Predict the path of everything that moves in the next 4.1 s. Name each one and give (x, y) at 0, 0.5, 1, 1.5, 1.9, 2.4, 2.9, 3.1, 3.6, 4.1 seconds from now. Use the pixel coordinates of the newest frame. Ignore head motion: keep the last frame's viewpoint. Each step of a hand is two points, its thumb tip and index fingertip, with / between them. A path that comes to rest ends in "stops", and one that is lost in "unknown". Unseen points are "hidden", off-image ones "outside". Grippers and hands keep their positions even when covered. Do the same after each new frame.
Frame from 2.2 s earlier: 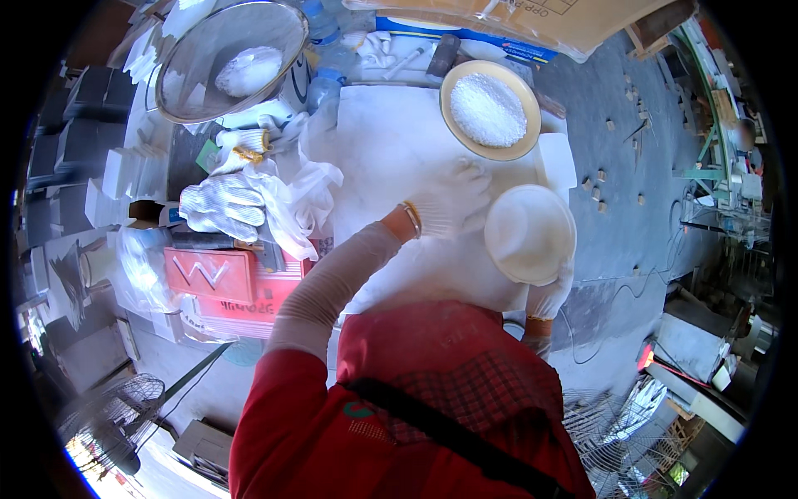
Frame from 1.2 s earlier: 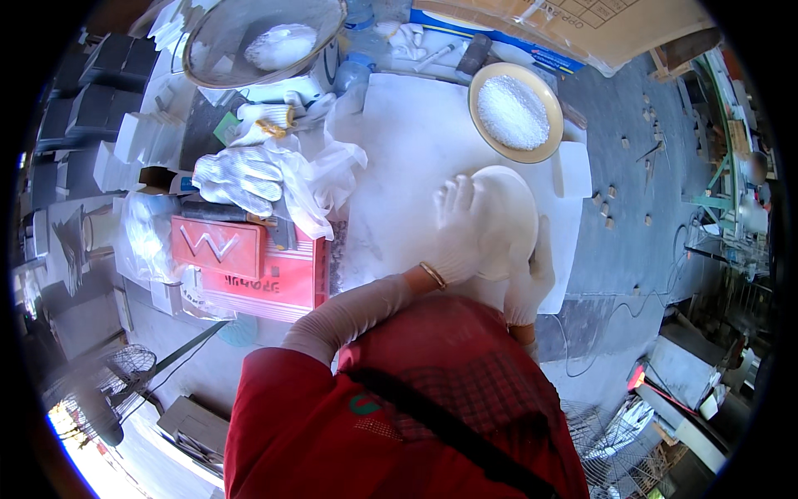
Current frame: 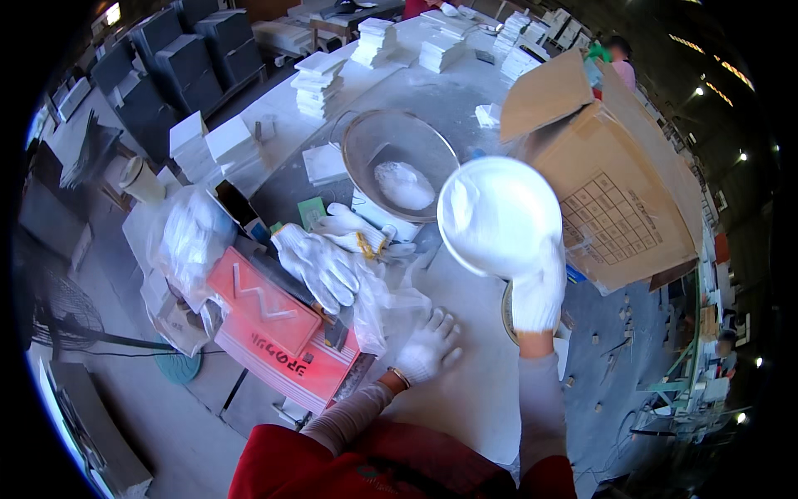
white plastic bowl: (499, 217) (437, 154) (409, 158) (412, 152) (430, 143) (457, 154) (467, 153) (468, 165) (565, 301) (553, 391)
left hand: (456, 351)/(454, 327) (457, 352)/(453, 332) (457, 353)/(453, 334) (457, 353)/(453, 334) (456, 354)/(453, 333) (454, 351)/(454, 330) (453, 349)/(453, 330) (455, 351)/(455, 331) (471, 360)/(487, 336) (450, 400)/(474, 382)
right hand: (551, 244)/(543, 223) (462, 152)/(475, 124) (425, 168)/(421, 133) (427, 174)/(414, 145) (442, 169)/(441, 134) (457, 175)/(473, 142) (466, 181)/(486, 147) (471, 184)/(493, 149) (574, 333)/(605, 313) (566, 419)/(582, 410)

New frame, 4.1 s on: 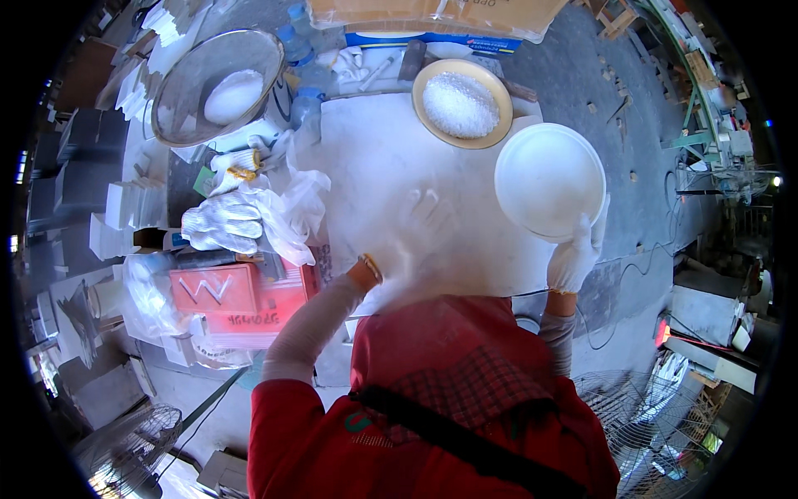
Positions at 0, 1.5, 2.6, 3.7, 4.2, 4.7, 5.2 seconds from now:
white plastic bowl: (550, 182) (462, 195) (497, 197) (498, 202) (473, 194) (491, 191) (376, 43)
left hand: (442, 247)/(453, 215) (459, 230)/(441, 192) (411, 238)/(403, 203) (424, 217)/(418, 170) (469, 225)/(459, 193) (434, 217)/(432, 193) (402, 186)/(375, 161)
right hand: (582, 213)/(600, 192) (481, 219)/(500, 187) (523, 213)/(541, 187) (532, 211)/(544, 189) (499, 209)/(513, 181) (530, 202)/(535, 179) (425, 37)/(442, 1)

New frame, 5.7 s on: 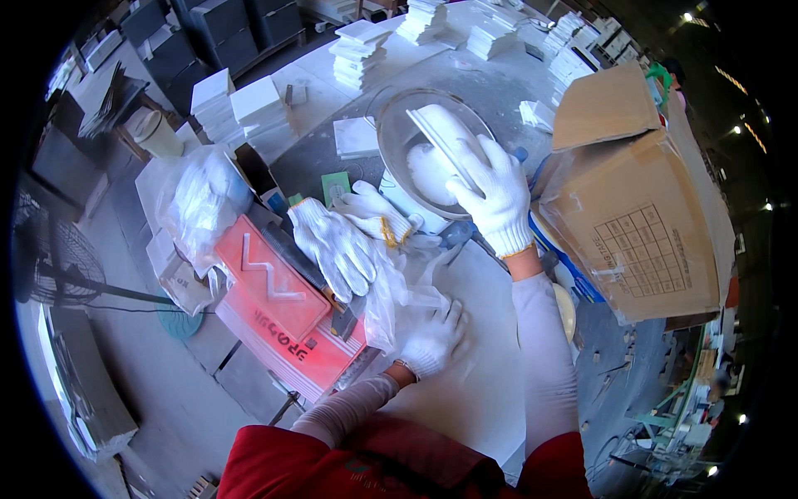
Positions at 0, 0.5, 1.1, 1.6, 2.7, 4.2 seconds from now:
white plastic bowl: (451, 147) (500, 152) (512, 171) (534, 185) (445, 278) (368, 248)
right hand: (457, 180)/(461, 140) (495, 191)/(523, 154) (514, 202)/(553, 171) (519, 215)/(560, 190) (493, 291)/(484, 278) (465, 191)/(454, 204)

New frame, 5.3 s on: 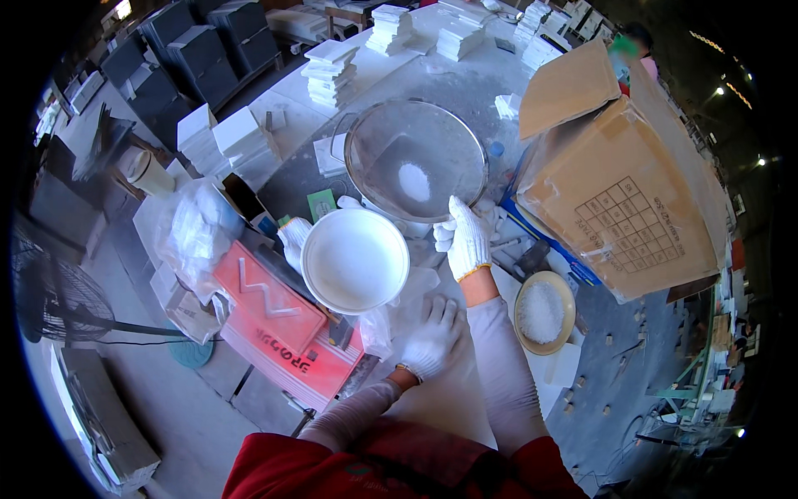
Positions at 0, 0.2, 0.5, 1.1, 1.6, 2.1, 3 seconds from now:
round metal mesh sieve: (415, 162) (425, 158) (422, 158) (430, 154) (426, 161) (478, 262) (487, 383)
left hand: (458, 337)/(457, 312) (456, 338)/(455, 313) (459, 337)/(457, 312) (460, 336)/(458, 310) (457, 338)/(455, 313) (457, 343)/(456, 318) (444, 317)/(446, 288)
right hand: (454, 198)/(447, 211) (455, 197)/(448, 209) (460, 192)/(455, 207) (460, 193)/(454, 206) (458, 203)/(453, 218) (501, 316)/(496, 314) (510, 424)/(516, 427)

